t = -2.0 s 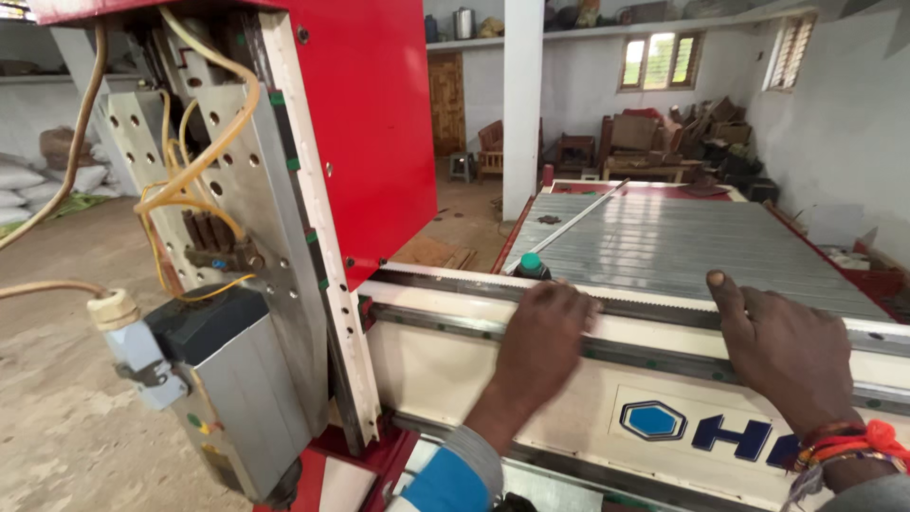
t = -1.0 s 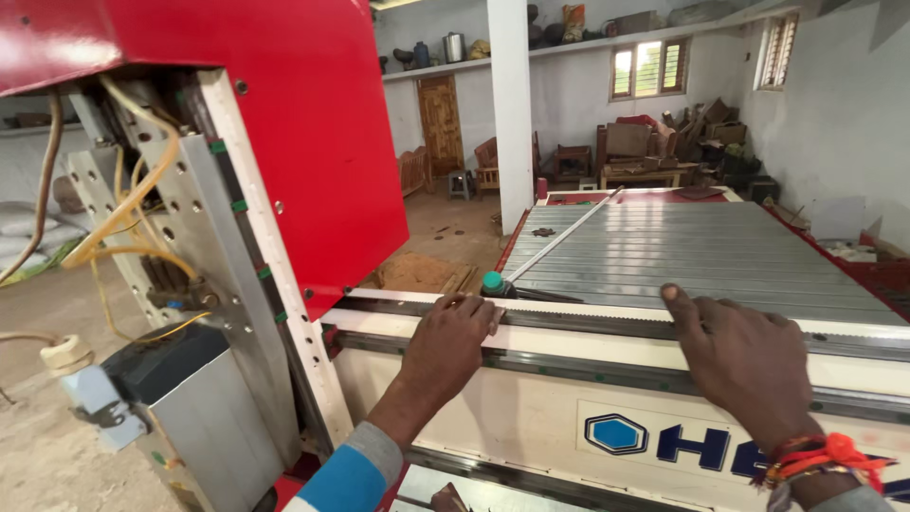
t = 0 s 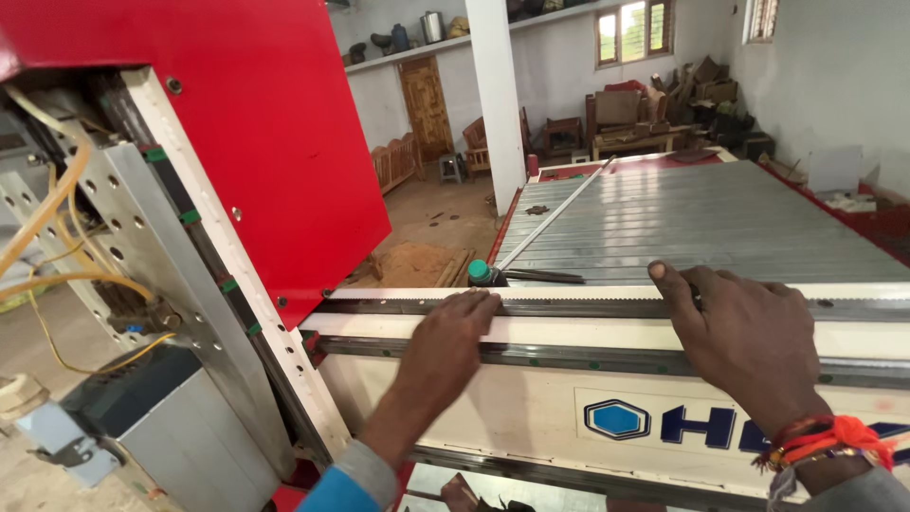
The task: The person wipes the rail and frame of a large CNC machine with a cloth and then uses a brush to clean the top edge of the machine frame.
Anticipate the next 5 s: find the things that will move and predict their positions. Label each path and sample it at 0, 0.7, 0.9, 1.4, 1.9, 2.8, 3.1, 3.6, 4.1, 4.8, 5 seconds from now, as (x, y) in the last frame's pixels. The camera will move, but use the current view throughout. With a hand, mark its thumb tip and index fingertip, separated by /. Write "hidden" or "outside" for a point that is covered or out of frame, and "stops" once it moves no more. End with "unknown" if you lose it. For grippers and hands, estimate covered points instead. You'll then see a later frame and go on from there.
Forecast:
left hand: (472, 328)/(495, 296) (466, 330)/(489, 312) (507, 329)/(517, 303) (499, 339)/(522, 302) (495, 334)/(519, 309) (475, 337)/(498, 318) (499, 343)/(526, 310) (480, 331)/(494, 314) (543, 324)/(565, 298) (559, 343)/(576, 314) (599, 342)/(621, 320)
right hand: (664, 277)/(686, 307) (666, 279)/(690, 301) (665, 281)/(689, 302) (668, 273)/(688, 299) (666, 276)/(686, 301) (670, 274)/(695, 321) (671, 275)/(693, 323) (668, 268)/(695, 323) (782, 280)/(798, 297) (863, 304)/(846, 261) (847, 284)/(864, 308)

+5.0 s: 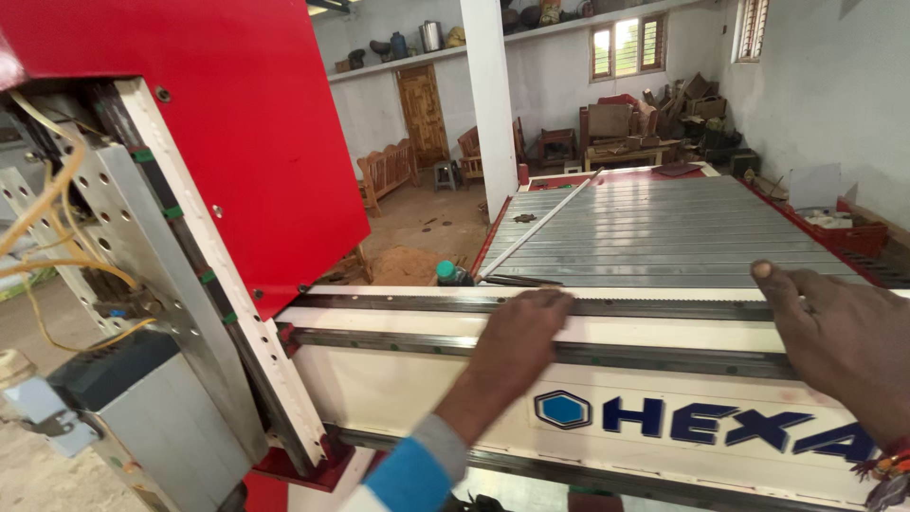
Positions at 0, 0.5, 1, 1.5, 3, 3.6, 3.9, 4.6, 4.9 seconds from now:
left hand: (543, 331)/(563, 311) (542, 323)/(566, 293) (595, 336)/(614, 303) (615, 332)/(625, 315) (562, 338)/(560, 306) (610, 331)/(628, 300) (544, 328)/(556, 297) (527, 336)/(530, 311) (430, 318)/(441, 299)
right hand: (765, 279)/(789, 302) (768, 282)/(781, 293) (768, 272)/(781, 294) (771, 278)/(783, 300) (771, 269)/(782, 297) (771, 280)/(773, 276) (769, 263)/(780, 294) (709, 288)/(710, 266) (609, 275)/(636, 295)

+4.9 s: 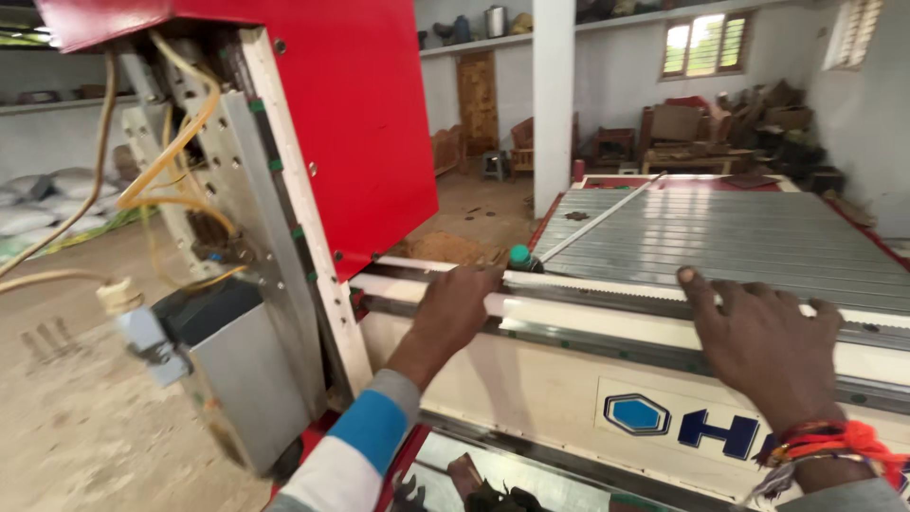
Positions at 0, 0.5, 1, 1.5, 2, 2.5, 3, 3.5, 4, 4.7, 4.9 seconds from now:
left hand: (489, 305)/(502, 288) (448, 310)/(470, 294) (469, 307)/(483, 287) (495, 321)/(512, 300) (420, 293)/(437, 268) (449, 311)/(464, 302) (452, 313)/(468, 292) (459, 314)/(466, 306) (495, 299)/(503, 299) (460, 309)/(476, 298) (460, 307)/(473, 289)
right hand: (693, 282)/(713, 307) (602, 272)/(632, 296) (607, 272)/(633, 298) (609, 276)/(636, 302) (606, 270)/(641, 305) (600, 270)/(631, 310) (601, 269)/(635, 313) (606, 265)/(642, 305) (604, 269)/(637, 312) (620, 273)/(651, 321) (615, 266)/(646, 312)

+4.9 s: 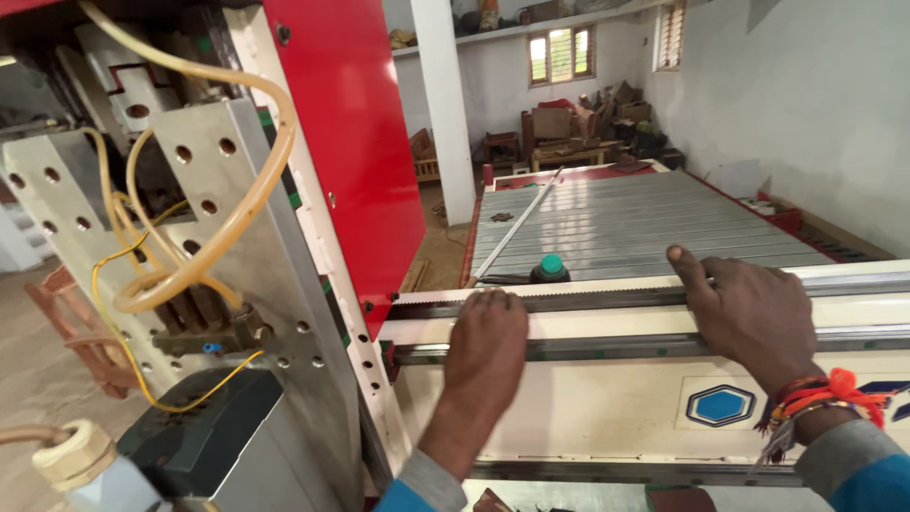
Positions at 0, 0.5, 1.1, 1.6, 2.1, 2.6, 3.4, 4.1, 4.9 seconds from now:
left hand: (504, 329)/(514, 304) (546, 330)/(569, 299) (526, 337)/(553, 303) (484, 327)/(500, 306) (474, 325)/(499, 294) (569, 325)/(589, 310) (573, 323)/(584, 306) (564, 330)/(581, 300) (551, 324)/(567, 315)

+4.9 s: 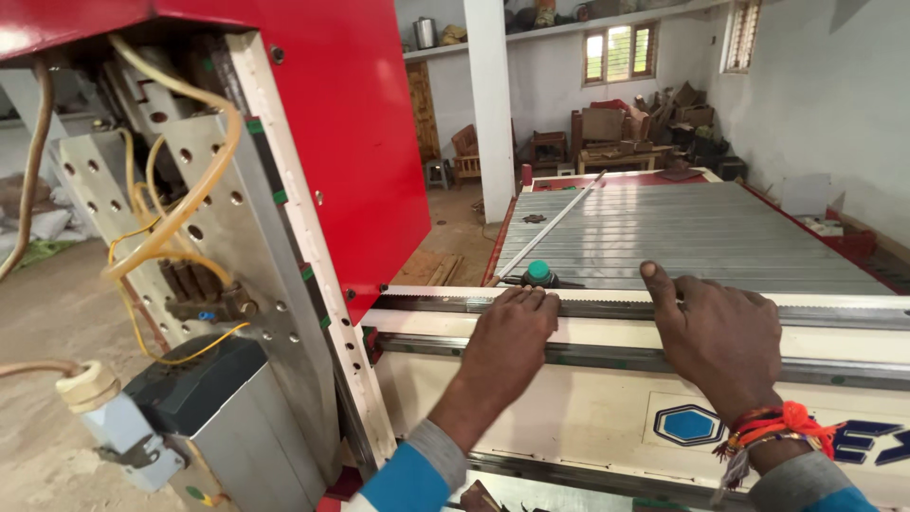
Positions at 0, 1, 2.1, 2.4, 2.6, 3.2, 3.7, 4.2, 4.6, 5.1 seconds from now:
small brown abrasive cloth piece: hidden hidden (531, 283) (554, 284) (537, 265) (505, 261) (480, 268) (465, 271) (454, 273) (441, 275)
left hand: (530, 324)/(546, 317) (438, 332)/(438, 306) (554, 292)/(549, 280) (558, 304)/(537, 290) (556, 297)/(529, 276) (472, 333)/(444, 305) (488, 347)/(456, 311) stops
right hand: (649, 271)/(672, 315) (657, 271)/(677, 311) (661, 271)/(688, 272) (579, 303)/(578, 259) (554, 275)/(559, 276) (492, 271)/(500, 277) (460, 275)/(481, 262) (437, 277)/(450, 272) (450, 283)/(461, 283) (420, 284)/(434, 287)

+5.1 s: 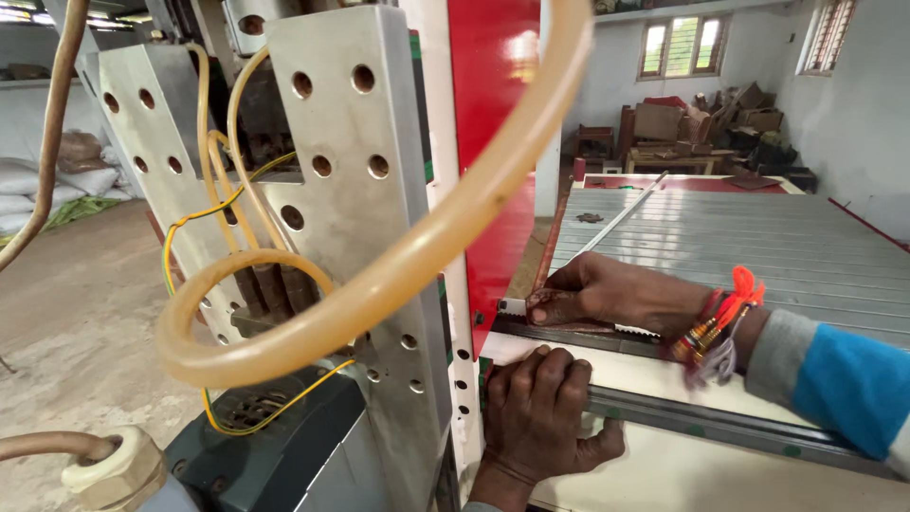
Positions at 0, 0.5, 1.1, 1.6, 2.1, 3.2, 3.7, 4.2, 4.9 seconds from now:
small brown abrasive cloth piece: (557, 306) (561, 308) (547, 301) (537, 296) hidden hidden (523, 298) (565, 304) (568, 297)
left hand: (623, 417)/(584, 365) (621, 416)/(587, 365) (616, 415)/(586, 366) (613, 410)/(584, 363) (603, 405)/(576, 357) (603, 402)/(578, 356) (608, 408)/(583, 363) stops
right hand: (536, 317)/(540, 317) (540, 316)/(549, 312) (554, 314)/(527, 304) (518, 304)/(523, 309) (534, 310)/(528, 309) (536, 310)/(516, 283) (517, 315)/(519, 317) (535, 312)/(551, 323) (539, 305)/(542, 303)

